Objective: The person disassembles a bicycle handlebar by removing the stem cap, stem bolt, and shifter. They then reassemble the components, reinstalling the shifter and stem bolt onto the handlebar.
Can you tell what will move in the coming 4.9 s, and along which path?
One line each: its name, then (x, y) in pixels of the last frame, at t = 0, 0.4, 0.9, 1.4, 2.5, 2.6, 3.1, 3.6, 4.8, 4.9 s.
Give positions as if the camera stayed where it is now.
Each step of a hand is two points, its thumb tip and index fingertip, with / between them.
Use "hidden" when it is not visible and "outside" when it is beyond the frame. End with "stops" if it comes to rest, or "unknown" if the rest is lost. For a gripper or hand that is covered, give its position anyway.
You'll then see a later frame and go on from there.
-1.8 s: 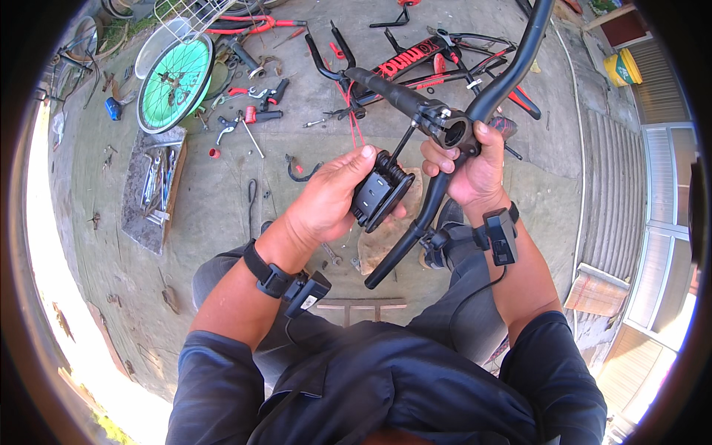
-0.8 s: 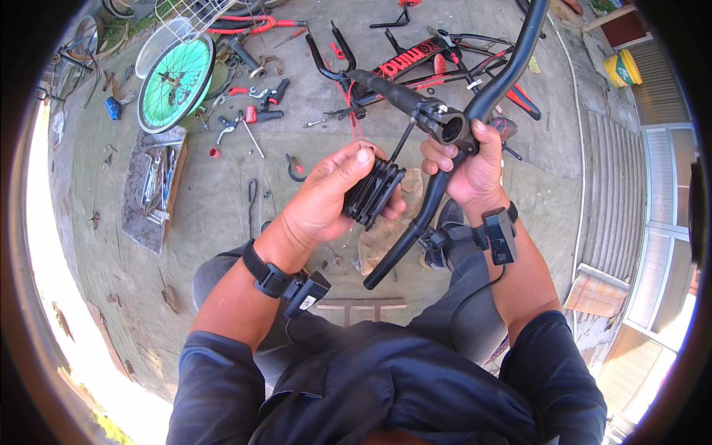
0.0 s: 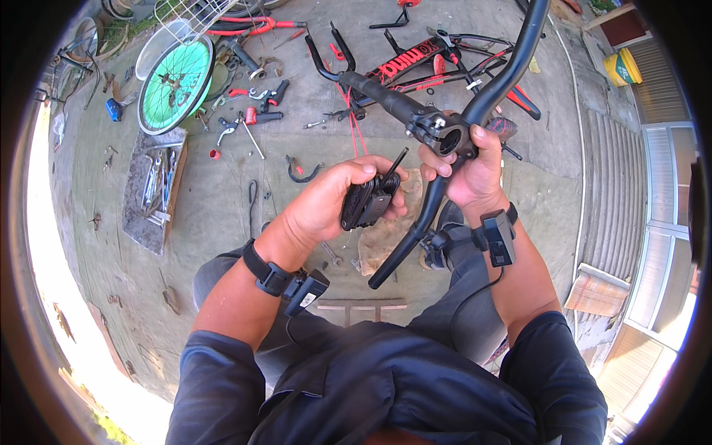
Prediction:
black folding hex multi-tool: (370, 200) (359, 191) (355, 208) (350, 202) (351, 189) (348, 189) (347, 192) (335, 178) (273, 191) (272, 189)
black handlebar with bell: (473, 117) (461, 127) (447, 142) (453, 148) (446, 147) (448, 148) (452, 144) (467, 136) (479, 127) (479, 127)
black handlebar stem: (444, 132) (431, 150) (420, 174) (428, 182) (425, 176) (427, 177) (439, 169) (452, 163) (461, 138) (461, 138)
black tapered stem tube: (383, 96) (368, 114) (346, 129) (346, 132) (337, 133) (338, 133) (339, 127) (332, 124) (271, 151) (272, 146)
left hand: (367, 152)/(401, 175) (344, 130)/(375, 133) (334, 130)/(386, 137) (329, 129)/(378, 136) (324, 124)/(357, 134) (325, 123)/(358, 136) (333, 132)/(362, 111) (306, 112)/(335, 128) (261, 155)/(272, 162) (257, 153)/(269, 159)
right hand: (481, 124)/(444, 118) (470, 137)/(431, 132) (460, 155)/(417, 147) (468, 160)/(421, 147) (461, 156)/(415, 150) (463, 156)/(417, 149) (476, 147)/(427, 150) (492, 144)/(441, 140) (498, 129)/(454, 115) (498, 129)/(454, 115)

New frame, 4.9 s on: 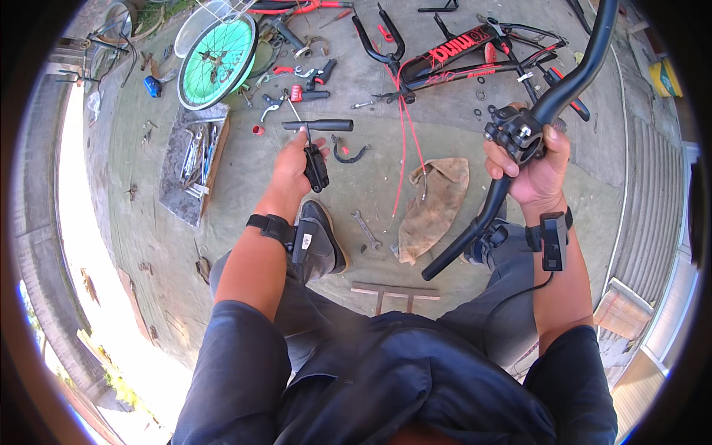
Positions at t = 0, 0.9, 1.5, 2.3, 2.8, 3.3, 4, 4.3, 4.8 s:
black folding hex multi-tool: (316, 168) (262, 132) (387, 169) (381, 182) (384, 186) (391, 191) (395, 191) (394, 192) (394, 186)
black handlebar with bell: (534, 122) (530, 119) (488, 133) (480, 131) (460, 126) (440, 129) (433, 129) (430, 132) (424, 131)
black handlebar stem: (515, 132) (503, 116) (451, 130) (447, 125) (456, 127) (440, 129) (448, 121) (450, 117) (443, 109)
black tapered stem tube: (318, 125) (332, 108) stops
left hand: (302, 131)/(314, 137) (221, 91)/(259, 89) (423, 149)/(406, 119) (407, 135)/(398, 118) (415, 141)/(406, 131) (423, 151)/(418, 142) (431, 151)/(422, 136) (424, 140)/(417, 134) (410, 135)/(408, 133)
right hand: (553, 128)/(509, 107) (538, 111)/(509, 112) (490, 110)/(470, 127) (502, 105)/(461, 122) (489, 116)/(451, 108) (455, 153)/(443, 108) (440, 158)/(440, 107) (440, 163)/(435, 112) (443, 154)/(457, 101)

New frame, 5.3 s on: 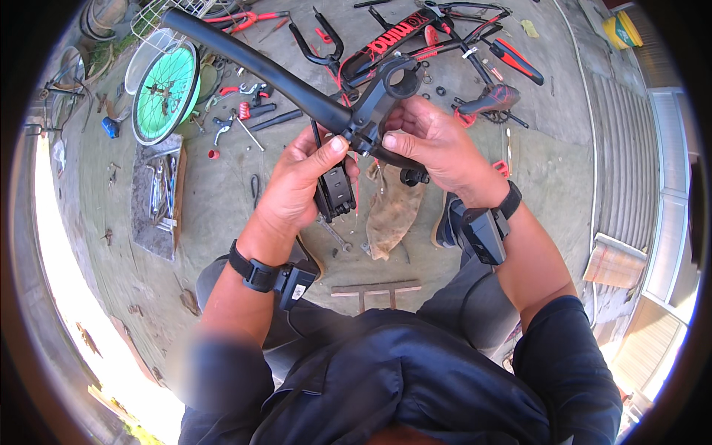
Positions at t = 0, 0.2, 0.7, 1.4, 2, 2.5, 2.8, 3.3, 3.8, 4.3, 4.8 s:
black folding hex multi-tool: (334, 189) (332, 190) (335, 190) (336, 181) (324, 173) (279, 155) (239, 146) (181, 149) (182, 151) (185, 154) (226, 155)
black handlebar with bell: (358, 130) (358, 134) (346, 133) (326, 128) (320, 124) (290, 119) (314, 118) (385, 105) (413, 96) (415, 170) (396, 188)
black handlebar stem: (378, 105) (382, 108) (376, 106) (364, 95) (339, 84) (276, 61) (215, 61) (140, 80) (138, 81) (146, 81) (205, 74)
left hand: (338, 137)/(346, 131) (337, 136)/(346, 133) (346, 136)/(349, 135) (345, 130)/(338, 125) (322, 119)/(319, 113) (259, 99)/(264, 101) (202, 97)/(211, 98) (131, 124)/(148, 110) (129, 125)/(148, 110) (129, 127)/(155, 109) (179, 113)/(205, 94)
right hand: (383, 141)/(378, 103) (385, 143)/(371, 106) (374, 151)/(369, 100) (363, 159)/(379, 142) (367, 160)/(381, 135) (389, 159)/(395, 132) (416, 153)/(418, 129) (433, 129)/(426, 123) (421, 129)/(417, 121) (404, 201)/(409, 196) (402, 169)/(406, 170)

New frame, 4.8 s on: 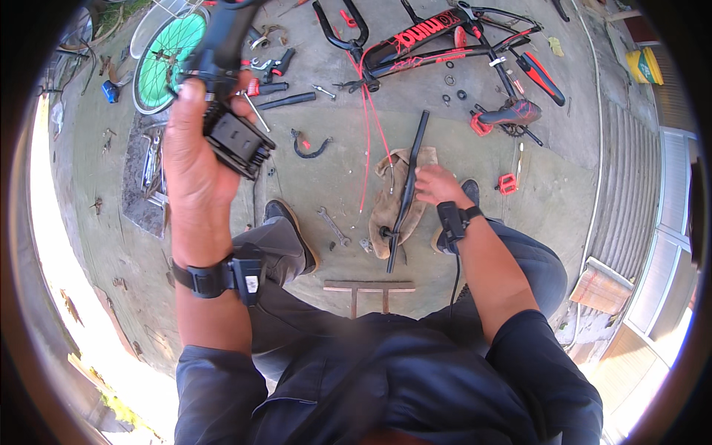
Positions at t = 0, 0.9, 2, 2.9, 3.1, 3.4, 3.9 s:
black folding hex multi-tool: (237, 142) (336, 205) (333, 194) (335, 184) (346, 168) stops
black handlebar stem: (222, 42) (420, 146) (409, 133) (417, 154) (414, 164) (409, 155) (418, 159)
left hand: (185, 87)/(218, 67) (350, 123)/(374, 136) (343, 126)/(358, 117) (376, 169)/(370, 113) (388, 185)/(385, 125) (383, 175)/(379, 132) (389, 183)/(383, 159)
right hand: (415, 170)/(417, 171) (451, 184)/(441, 132) (465, 154)/(434, 109) (436, 192)/(418, 124) (418, 199)/(405, 136) (418, 192)/(405, 127) (428, 201)/(405, 126)

